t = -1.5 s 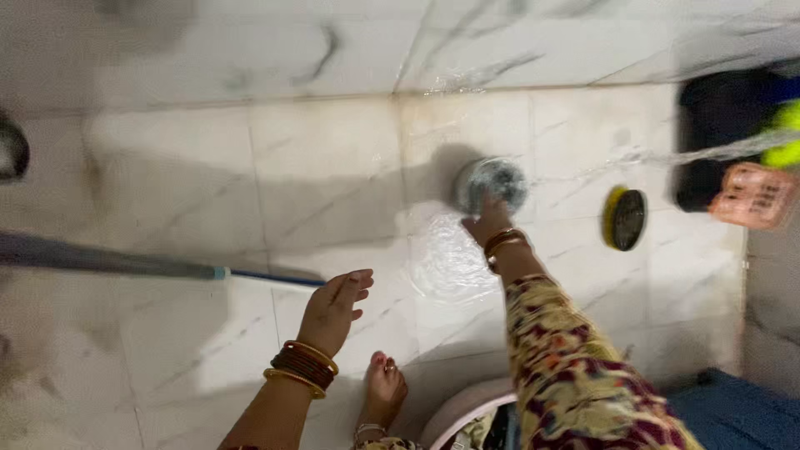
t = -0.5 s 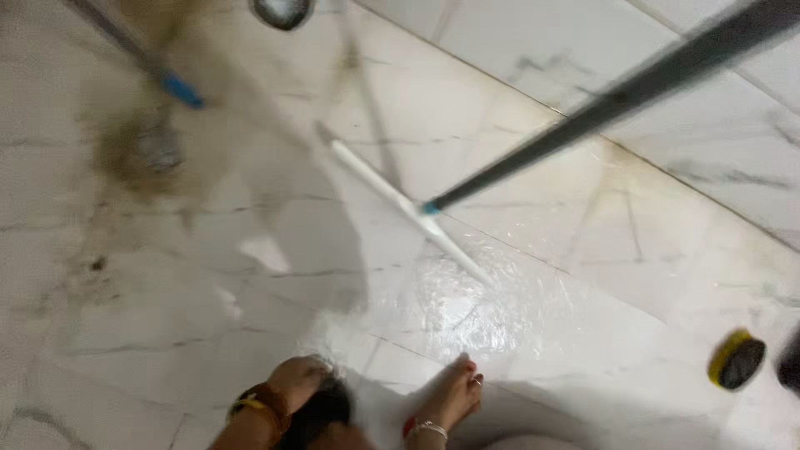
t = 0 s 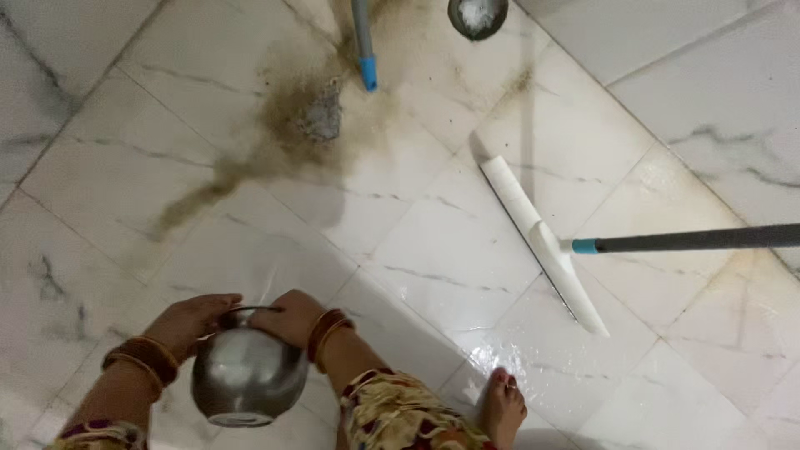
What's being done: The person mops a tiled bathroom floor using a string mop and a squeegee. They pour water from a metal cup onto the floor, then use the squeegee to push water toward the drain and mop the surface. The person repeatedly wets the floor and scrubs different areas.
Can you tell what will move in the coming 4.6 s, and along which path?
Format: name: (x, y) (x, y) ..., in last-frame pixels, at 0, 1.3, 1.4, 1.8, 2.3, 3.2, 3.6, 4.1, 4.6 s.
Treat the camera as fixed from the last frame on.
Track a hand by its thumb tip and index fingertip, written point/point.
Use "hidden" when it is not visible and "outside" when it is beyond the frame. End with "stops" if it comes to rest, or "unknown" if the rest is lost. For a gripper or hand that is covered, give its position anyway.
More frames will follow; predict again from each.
round steel pot: (248, 370) (771, 392) (790, 390) (772, 367) (783, 372) (783, 372) hidden hidden hidden
string mop with red clamp: (362, 37) (362, 37) (362, 37) (362, 37) (362, 37) (362, 37) (362, 37) outside hidden
left hand: (226, 299)/(241, 303) (663, 391)/(647, 380) (678, 386)/(661, 376) (621, 338)/(603, 338) (670, 221)/(653, 167) unknown
right hand: (256, 323)/(271, 337) (682, 382)/(687, 379) (703, 383)/(705, 379) (698, 366)/(701, 358) (594, 326)/(616, 307) (545, 444)/(520, 394) unknown

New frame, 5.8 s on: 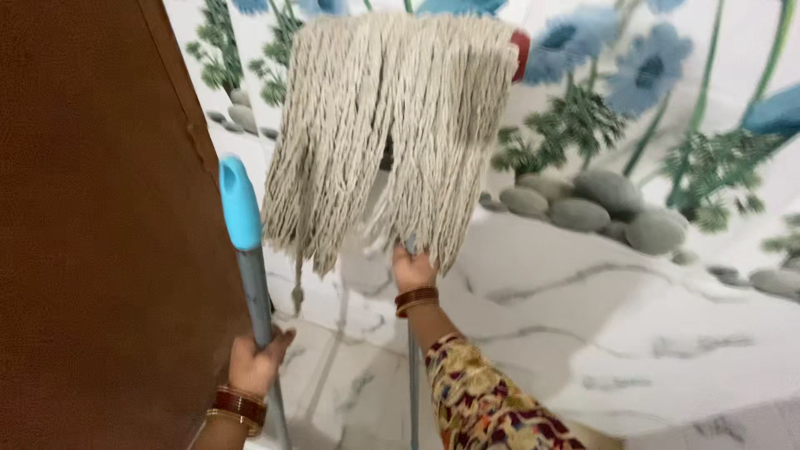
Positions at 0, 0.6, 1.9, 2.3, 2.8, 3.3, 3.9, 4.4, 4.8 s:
floor squeegee with grey and blue handle: (260, 323) (299, 327) (212, 365) (116, 419) (180, 399) (247, 332) (131, 355) (44, 248) (84, 250)
string mop with red clamp: (406, 225) (425, 229) (306, 359) (306, 359) (304, 375) (326, 350) (294, 302) (202, 158) (156, 90)
left hand: (290, 335)/(283, 353) (320, 339)/(306, 354) (241, 359)/(241, 367) (137, 390)/(145, 402) (149, 349)/(156, 361) (198, 295)/(206, 307) (178, 333)/(181, 341) (111, 249)/(104, 258) (136, 254)/(135, 257)
right hand: (400, 247)/(407, 254) (410, 238)/(426, 244) (300, 319)/(314, 287) (329, 374)/(326, 376) (338, 429)/(338, 422) (352, 407)/(360, 403) (319, 361)/(331, 368) (221, 193)/(231, 180) (188, 122)/(198, 113)

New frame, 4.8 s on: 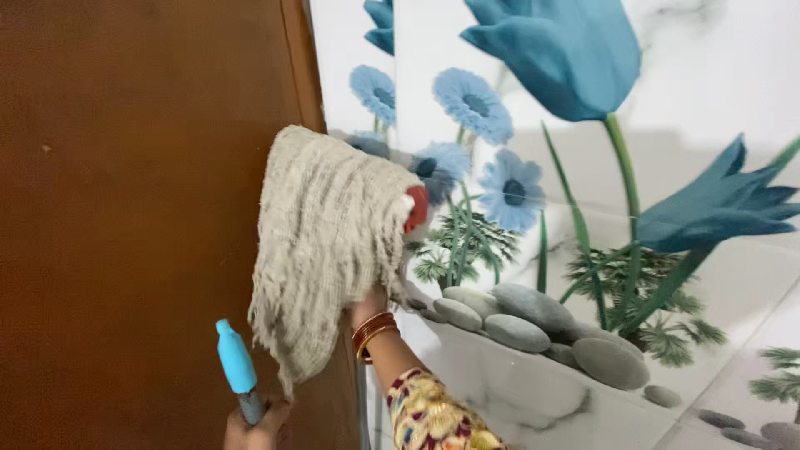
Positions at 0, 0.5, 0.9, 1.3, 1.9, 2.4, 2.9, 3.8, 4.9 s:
floor squeegee with grey and blue handle: (249, 400) (255, 402) (278, 393) (289, 397) (307, 399) outside outside outside outside
string mop with red clamp: (338, 269) (367, 278) (381, 286) (393, 309) (391, 290) outside stops
left hand: (283, 405)/(282, 408) (289, 400)/(283, 417) (307, 392)/(302, 411) (314, 396)/(310, 414) (329, 397)/(321, 420) (358, 406)/(350, 428) outside outside unknown
right hand: (340, 283)/(347, 275) (339, 248)/(339, 243) (361, 276)/(360, 274) (342, 315)/(341, 314) (397, 339)/(403, 341) outside outside outside outside

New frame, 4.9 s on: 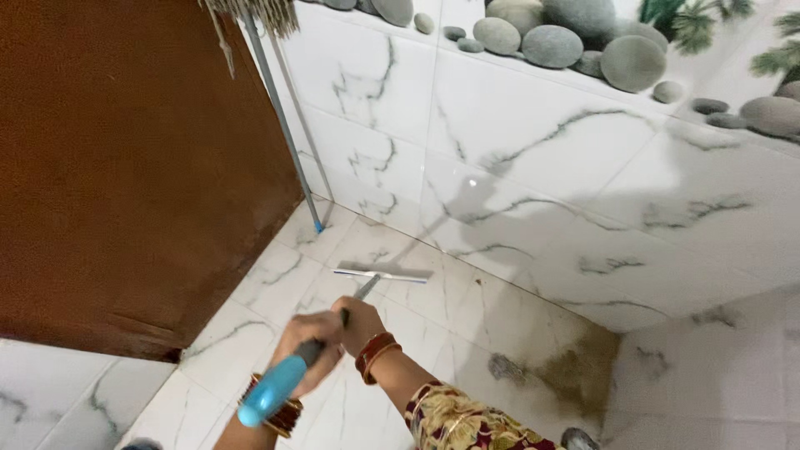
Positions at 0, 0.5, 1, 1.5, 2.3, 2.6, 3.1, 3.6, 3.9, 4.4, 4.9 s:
floor squeegee with grey and blue handle: (335, 328) (418, 325) (438, 350) (420, 391) (587, 444) outside (538, 446) outside outside (443, 431) (340, 293)
left hand: (338, 351)/(327, 348) (407, 393)/(395, 384) outside/(432, 442) outside outside outside outside outside outside outside (232, 245)/(293, 268)
right hand: (340, 317)/(345, 313) (423, 292)/(422, 299) (435, 328)/(431, 336) (429, 355)/(420, 361) (575, 390)/(566, 400) (569, 394)/(567, 404) (542, 401)/(536, 413) (542, 428)/(532, 443) (515, 448)/outside (474, 406)/(462, 406) (381, 309)/(366, 299)

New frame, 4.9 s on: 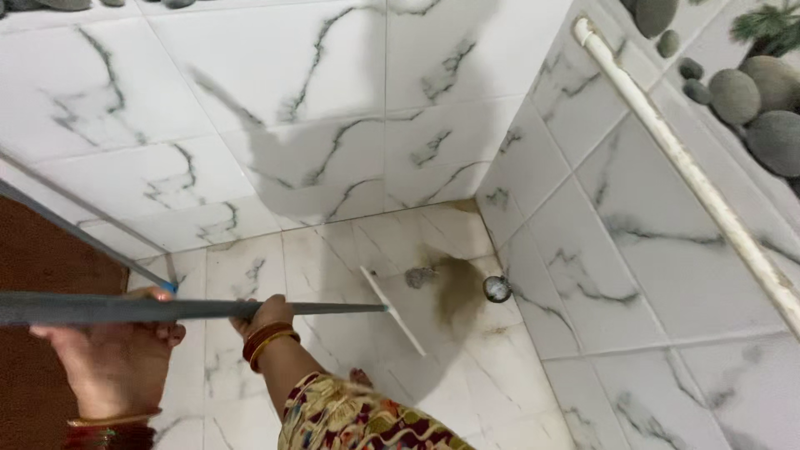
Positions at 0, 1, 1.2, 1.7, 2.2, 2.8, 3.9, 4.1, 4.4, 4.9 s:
floor squeegee with grey and blue handle: (225, 309) (309, 223) (309, 208) (317, 199) (358, 192) (368, 219) (369, 187) (361, 193) (350, 196) (291, 153)
left hand: (36, 336)/(148, 317) (255, 186)/(280, 203) (254, 174)/(266, 189) (257, 156)/(268, 175) (317, 143)/(328, 164) (332, 170)/(343, 190) (323, 151)/(332, 172) (312, 160)/(324, 180) (293, 162)/(309, 183) (213, 95)/(234, 123)
right hand: (282, 300)/(262, 302) (363, 237)/(350, 236) (358, 225)/(349, 226) (353, 217)/(341, 215) (399, 216)/(386, 213) (409, 243)/(398, 241) (400, 200)/(392, 203) (389, 201)/(384, 208) (364, 215)/(371, 225) (292, 185)/(313, 191)

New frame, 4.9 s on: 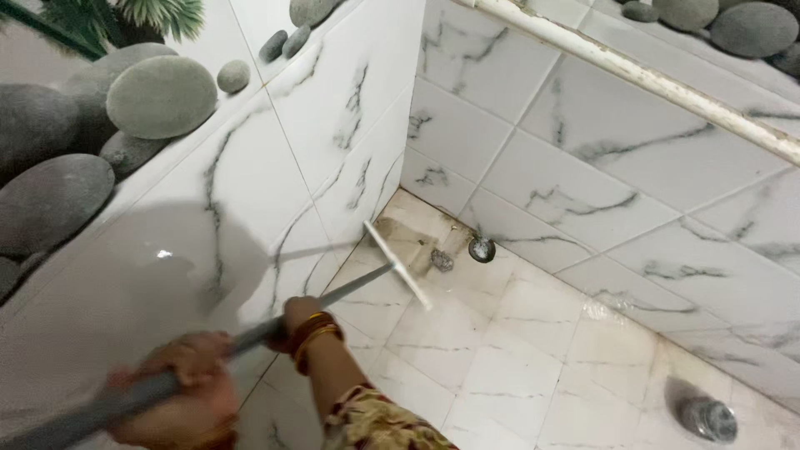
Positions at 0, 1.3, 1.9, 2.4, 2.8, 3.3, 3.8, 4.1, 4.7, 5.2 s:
round steel pot: (709, 419) (709, 419) (709, 419) (709, 419) (709, 419) (709, 419) (709, 419) (696, 431) (639, 441) (577, 393)
floor squeegee with grey and blue handle: (262, 331) (353, 301) (371, 178) (349, 132) (483, 283) stops
left hand: (120, 381)/(188, 384) (303, 284)/(338, 306) (314, 79)/(360, 114) (311, 43)/(328, 73) (497, 206)/(476, 184) (691, 370)/(683, 381) (679, 386)/(673, 392) (653, 389)/(646, 394) (573, 416)/(572, 411) (528, 359)/(529, 359)
right hand: (272, 348)/(295, 330) (375, 284)/(375, 294) (432, 224)/(429, 229) (475, 196)/(469, 205) (554, 247)/(548, 252) (731, 399)/(723, 397) (697, 424)/(709, 418) (668, 431)/(674, 427) (610, 422)/(594, 411) (572, 351)/(567, 365)

